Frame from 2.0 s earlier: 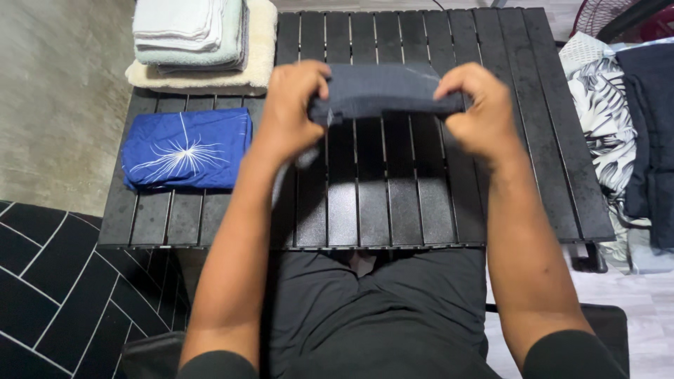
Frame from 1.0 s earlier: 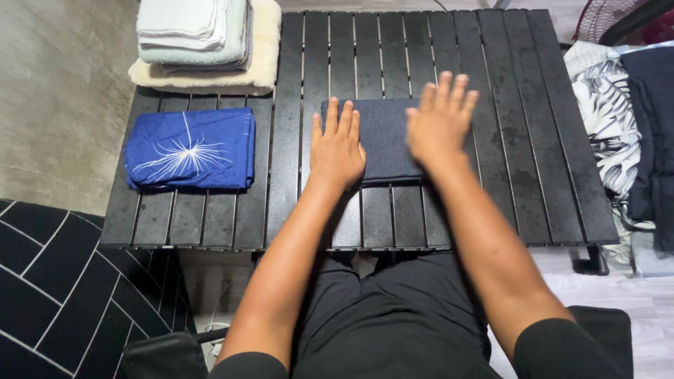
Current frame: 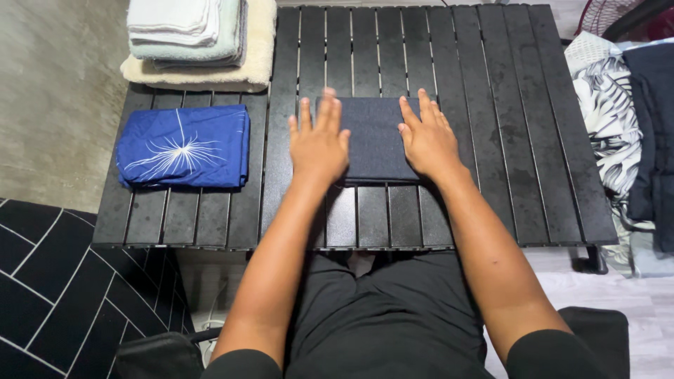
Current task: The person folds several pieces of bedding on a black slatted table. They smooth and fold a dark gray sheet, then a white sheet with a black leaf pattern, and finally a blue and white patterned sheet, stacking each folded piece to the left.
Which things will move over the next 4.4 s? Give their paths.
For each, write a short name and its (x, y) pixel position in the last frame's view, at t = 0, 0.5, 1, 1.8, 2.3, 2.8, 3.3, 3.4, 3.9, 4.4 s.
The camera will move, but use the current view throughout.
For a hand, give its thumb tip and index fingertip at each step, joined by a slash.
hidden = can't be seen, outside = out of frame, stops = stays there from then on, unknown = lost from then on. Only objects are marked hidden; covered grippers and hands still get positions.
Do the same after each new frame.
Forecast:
dark gray sheet: (375, 139) (375, 139) (293, 132) (181, 150) stops
dark gray sheet: (653, 137) (653, 137) (653, 137) (653, 137) (653, 137) (653, 137) outside (636, 149) (378, 158) (407, 152)
left hand: (347, 132)/(335, 97) (337, 132)/(301, 107) (253, 119)/(232, 92) (223, 137)/(191, 112) (316, 138)/(310, 114) (349, 158)/(343, 132) (349, 157)/(356, 129) (352, 156)/(351, 120) (319, 157)/(307, 148) (335, 158)/(322, 153)
right hand: (401, 128)/(401, 99) (389, 133)/(419, 98) (357, 134)/(391, 96) (246, 177)/(241, 142) (326, 137)/(325, 122) unknown

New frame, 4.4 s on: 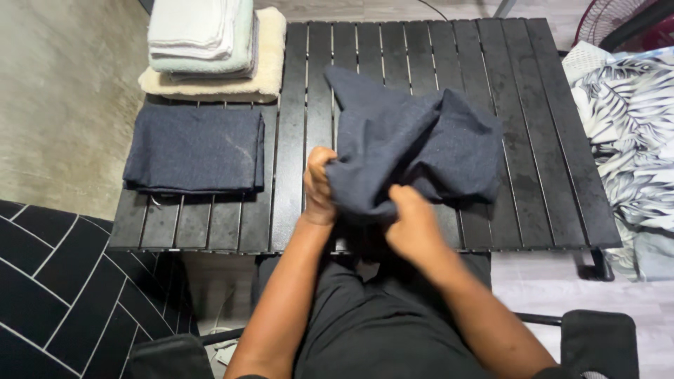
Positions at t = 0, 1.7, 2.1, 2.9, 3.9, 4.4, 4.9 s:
dark gray sheet: (411, 145) (422, 34) (412, 116) (423, 134) (426, 138) (419, 131) (421, 121)
right hand: (395, 218)/(389, 188) (625, 76)/(599, 47) (571, 170)/(550, 136) (503, 223)/(496, 179) (484, 89)/(494, 65) (503, 85)/(497, 39) (536, 61)/(539, 45)

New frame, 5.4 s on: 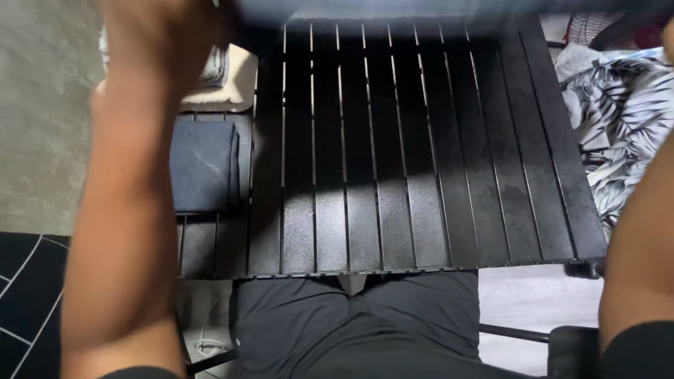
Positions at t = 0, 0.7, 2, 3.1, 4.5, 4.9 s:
dark gray sheet: (421, 13) (417, 118) (407, 160) (407, 151) (396, 179) (397, 177)
right hand: (593, 75)/(594, 58) (469, 147)/(478, 113) (319, 243)/(317, 180) (429, 188)/(452, 146) (510, 126)/(526, 108) (502, 128)/(527, 104)

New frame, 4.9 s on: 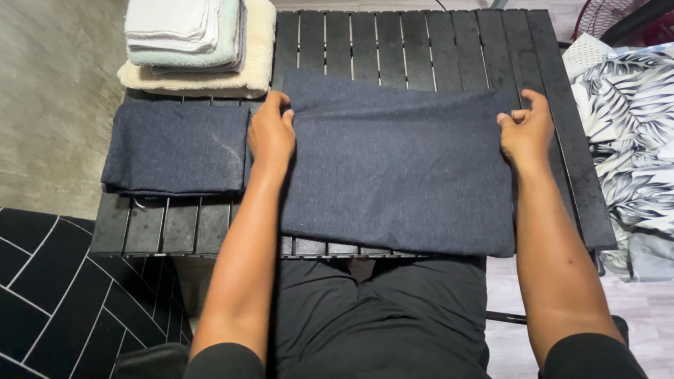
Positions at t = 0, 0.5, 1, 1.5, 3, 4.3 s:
dark gray sheet: (398, 165) (392, 168) (387, 166) (382, 130) (386, 141) (385, 142)
left hand: (291, 111)/(284, 100) (332, 117)/(322, 87) (357, 149)/(344, 110) (358, 138)/(344, 109) (336, 183)/(322, 150) (363, 177)/(349, 140)
right hand: (498, 118)/(521, 94) (436, 139)/(456, 99) (416, 163)/(418, 127) (379, 160)/(383, 124) (410, 160)/(422, 129) (425, 163)/(441, 130)

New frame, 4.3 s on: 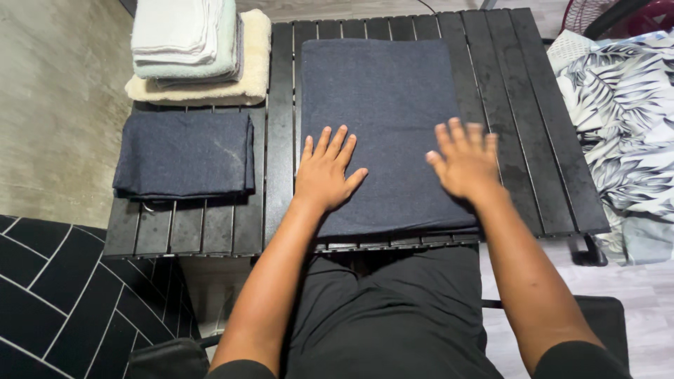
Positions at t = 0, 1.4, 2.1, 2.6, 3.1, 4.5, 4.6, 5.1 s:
dark gray sheet: (384, 137) (383, 139) (385, 144) (381, 143) (383, 136) (363, 110) (366, 117) (373, 117)
left hand: (364, 171)/(350, 135) (351, 124)/(338, 94) (365, 119)/(359, 92) (336, 77)/(325, 47) (373, 139)/(367, 107) (326, 206)/(318, 163) (314, 222)/(313, 180) (308, 199)/(310, 190)
right hand: (425, 156)/(438, 124) (374, 89)/(380, 58) (382, 108)/(391, 75) (382, 105)/(392, 73) (386, 103)/(393, 77) (428, 173)/(424, 143) (442, 188)/(435, 159) (474, 182)/(471, 170)

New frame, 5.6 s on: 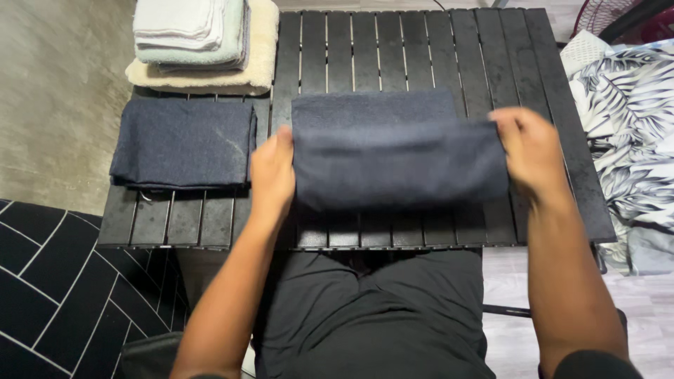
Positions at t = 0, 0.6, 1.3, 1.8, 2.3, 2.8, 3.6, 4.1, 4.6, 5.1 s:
dark gray sheet: (392, 153) (382, 141) (372, 144) (374, 141) (372, 135) (372, 135) (380, 152) (376, 151) (380, 154) (377, 137)
left hand: (284, 132)/(295, 153) (321, 121)/(288, 88) (324, 112)/(321, 93) (357, 137)/(327, 103) (359, 130)/(339, 93) (338, 145)/(314, 114) (367, 152)/(359, 112) (327, 128)/(298, 95) (322, 107)/(311, 90) (310, 184)/(322, 147)
right hand: (500, 122)/(493, 122) (447, 95)/(458, 74) (413, 100)/(422, 97) (403, 103)/(411, 91) (380, 139)/(387, 102) (398, 145)/(416, 106) (373, 153)/(381, 112) (426, 133)/(448, 94) (447, 113)/(451, 99) (474, 177)/(458, 145)

